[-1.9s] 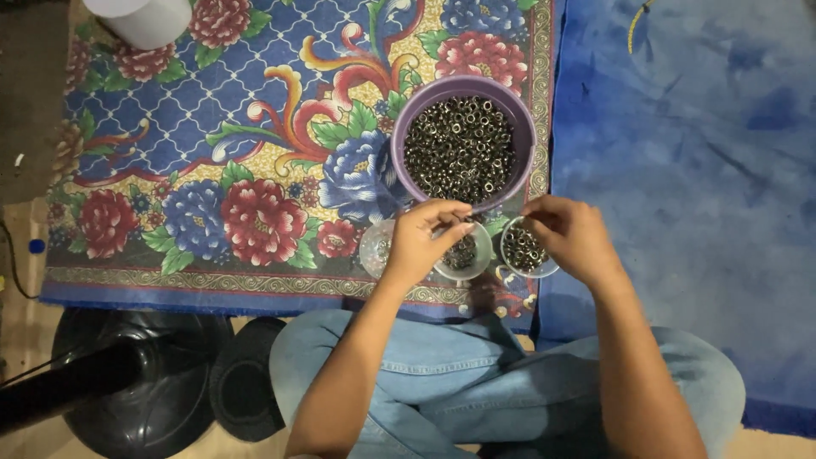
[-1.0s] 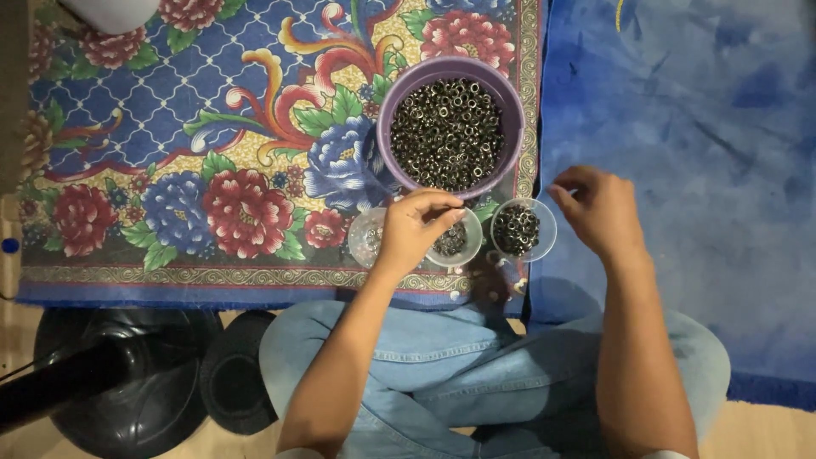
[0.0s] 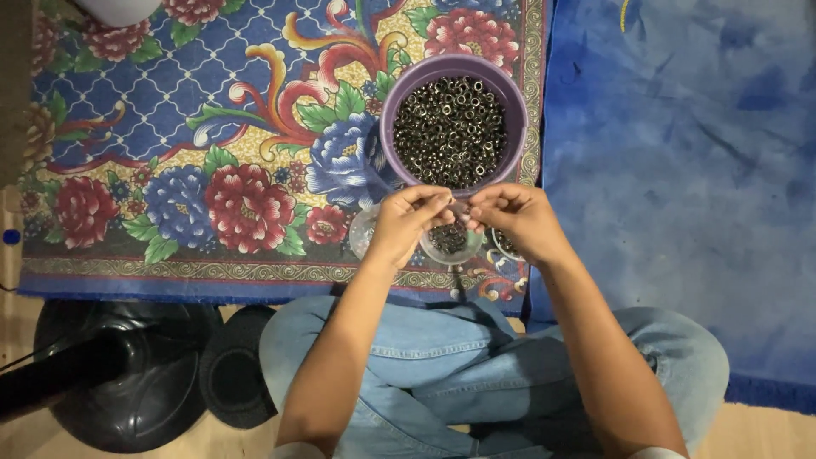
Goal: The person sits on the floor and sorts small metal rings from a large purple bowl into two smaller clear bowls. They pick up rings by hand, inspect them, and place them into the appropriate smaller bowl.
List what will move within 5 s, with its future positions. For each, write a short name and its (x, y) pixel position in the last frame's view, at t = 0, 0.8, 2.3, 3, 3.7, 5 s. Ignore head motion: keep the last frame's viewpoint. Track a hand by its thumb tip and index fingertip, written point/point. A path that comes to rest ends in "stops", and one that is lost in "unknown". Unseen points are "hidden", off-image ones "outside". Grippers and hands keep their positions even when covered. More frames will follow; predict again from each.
small metal rings: (459, 204) (455, 234) hidden hidden hidden hidden
small metal rings: hidden hidden hidden hidden (459, 153) (467, 194)
left hand: (446, 201)/(448, 190) (454, 243)/(457, 233) (408, 227)/(408, 227) (413, 222)/(409, 207) (416, 225)/(413, 209) (462, 207)/(463, 187)
right hand: (473, 214)/(471, 197) (538, 219)/(530, 209) (466, 213)/(465, 201) (475, 190)/(474, 183) (458, 158)/(457, 156) (474, 195)/(473, 188)

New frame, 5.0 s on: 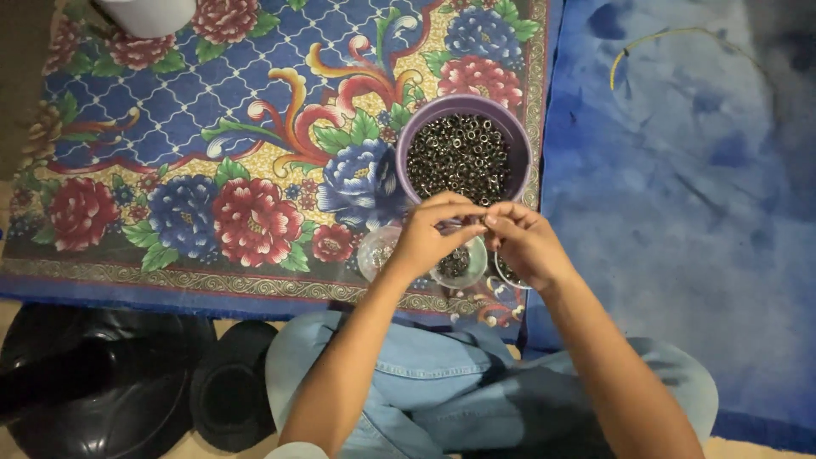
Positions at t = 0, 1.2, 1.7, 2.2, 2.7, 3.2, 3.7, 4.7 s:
small metal rings: (483, 219) (477, 233) (468, 236) (462, 242) (459, 249) hidden hidden hidden
left hand: (481, 230)/(483, 212) (475, 242)/(480, 229) (466, 242)/(472, 234) (413, 247)/(414, 242) (399, 239)/(398, 228) (428, 247)/(425, 233) (427, 247)/(422, 232) (433, 233)/(433, 220)
right hand: (488, 221)/(486, 214) (482, 229)/(471, 225) (475, 235)/(463, 230) (477, 240)/(464, 238) (462, 258)/(453, 251) (473, 229)/(463, 218) (445, 194)/(444, 179) (460, 183)/(462, 177)

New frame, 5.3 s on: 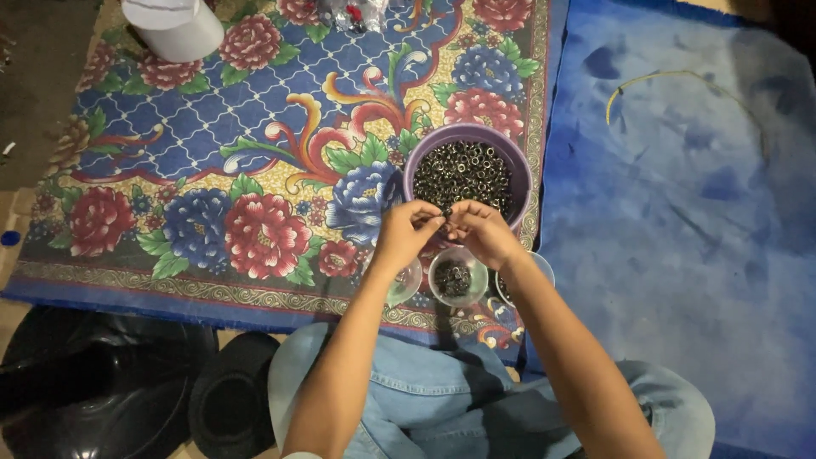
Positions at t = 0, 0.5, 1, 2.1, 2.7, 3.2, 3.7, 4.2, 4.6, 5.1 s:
small metal rings: (446, 214) (446, 221) (463, 233) (468, 251) (484, 247) (464, 234) (467, 237) (488, 256) hidden hidden
left hand: (438, 222)/(439, 214) (445, 227)/(440, 222) (463, 246)/(464, 225) (464, 258)/(468, 244) (478, 250)/(476, 236) (459, 233)/(465, 236) (464, 236)/(462, 238) (482, 254)/(479, 253) (449, 221)/(449, 221) (459, 205)/(462, 205)
right hand: (453, 221)/(452, 213) (483, 234)/(480, 227) (483, 270)/(482, 264) (488, 266)/(488, 256) (481, 257)/(485, 255) (517, 249)/(519, 242) (516, 276)/(513, 264) (485, 262)/(485, 248) (533, 267)/(525, 263) (522, 269)/(520, 259)

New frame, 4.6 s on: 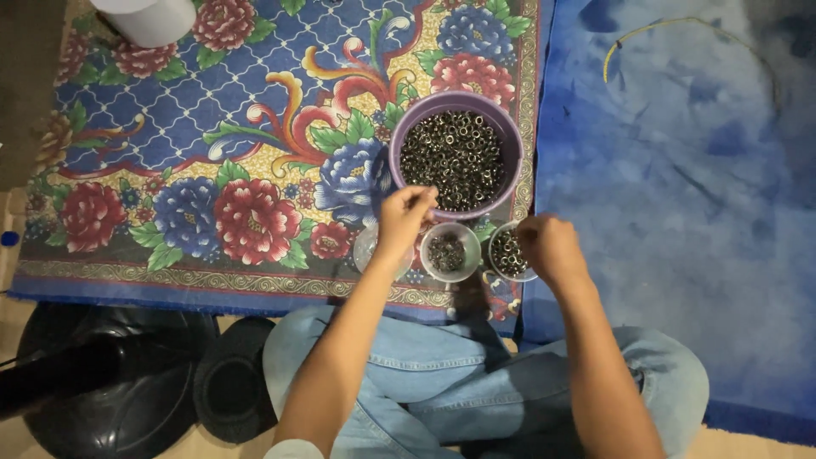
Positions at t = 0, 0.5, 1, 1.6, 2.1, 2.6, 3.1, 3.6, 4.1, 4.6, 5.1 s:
small metal rings: hidden hidden hidden hidden hidden hidden (454, 166) (453, 216) (469, 211) stops
left hand: (432, 195)/(433, 195) (446, 177)/(450, 177) (447, 193)/(452, 184) (455, 260)/(455, 250) (447, 173)/(453, 167) (456, 163)/(458, 161) (457, 169)/(455, 163) (452, 222)/(449, 216) (469, 223)/(466, 211) stops
right hand: (525, 237)/(517, 234) (511, 240)/(510, 229) (500, 237)/(499, 222) (493, 241)/(491, 225) (491, 240)/(489, 225) (489, 240)/(487, 225) (486, 239)/(486, 223) (478, 221)/(476, 201) (471, 218)/(468, 205) (475, 215)/(472, 206) (478, 216)/(478, 205)

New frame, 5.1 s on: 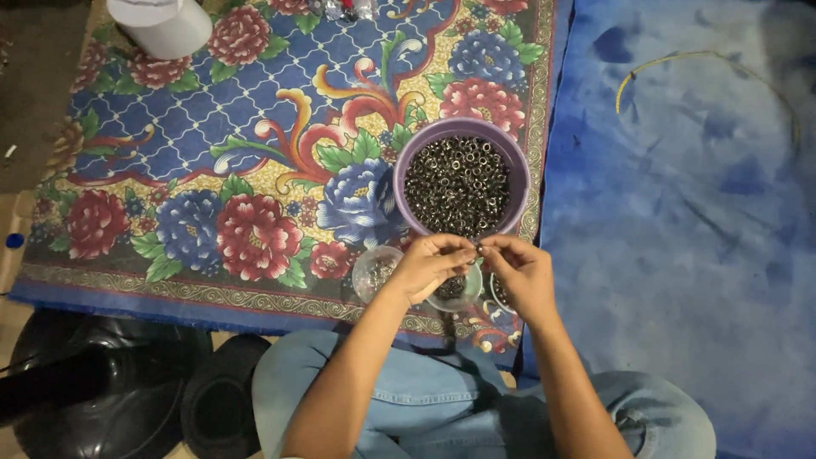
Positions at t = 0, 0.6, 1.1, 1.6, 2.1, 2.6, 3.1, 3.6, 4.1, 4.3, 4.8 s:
small metal rings: (477, 249) (475, 245) (480, 245) (496, 243) (498, 241) (520, 257) (528, 269) hidden hidden hidden hidden
left hand: (471, 257)/(474, 246) (468, 253)/(472, 243) (463, 250)/(469, 243) (460, 274)/(467, 267) (453, 271)/(461, 258) (472, 263)/(476, 253) (475, 266)/(477, 257) (482, 267)/(489, 262) (482, 275)/(486, 271) (479, 266)/(482, 261) (472, 263)/(477, 262)
right hand: (481, 251)/(482, 239) (480, 249)/(479, 236) (495, 246)/(483, 238) (505, 242)/(497, 236) (504, 243)/(498, 237) (517, 266)/(522, 257) (528, 275)/(532, 265) (489, 279)/(492, 263) (483, 279)/(488, 263) (484, 270)/(482, 260) (489, 264)/(479, 263)

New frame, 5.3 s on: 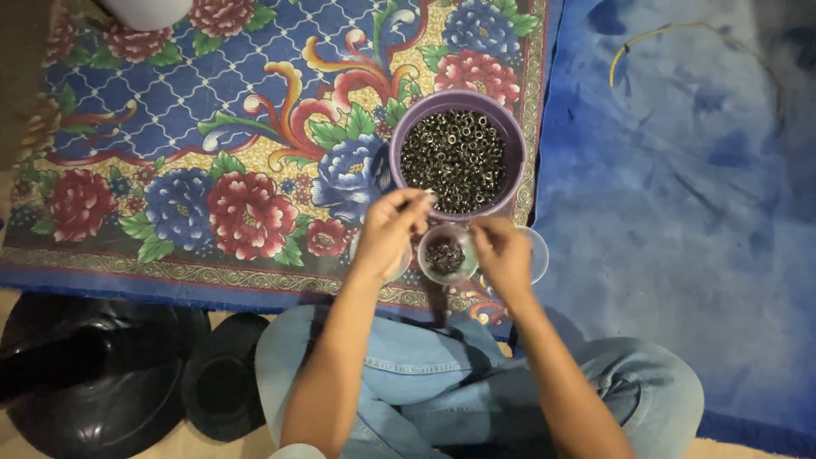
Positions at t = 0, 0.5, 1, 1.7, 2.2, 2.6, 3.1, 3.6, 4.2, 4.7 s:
small metal ring: (430, 195) (413, 195) (477, 229) hidden hidden hidden hidden hidden hidden hidden
left hand: (426, 202)/(429, 199) (409, 198)/(414, 196) (471, 237)/(478, 233) (468, 223)/(475, 217) (486, 231)/(486, 208) (486, 235)/(485, 207) (457, 274)/(451, 249) (457, 272)/(451, 242) (453, 267)/(449, 239) (447, 221)/(441, 207)
right hand: (474, 229)/(470, 224) (412, 219)/(405, 226) (478, 236)/(479, 227) (537, 243)/(540, 236) (486, 244)/(485, 238) (479, 247)/(484, 233) (520, 261)/(518, 257) (463, 186)/(461, 183) (450, 167)/(452, 169) (457, 217)/(451, 203)

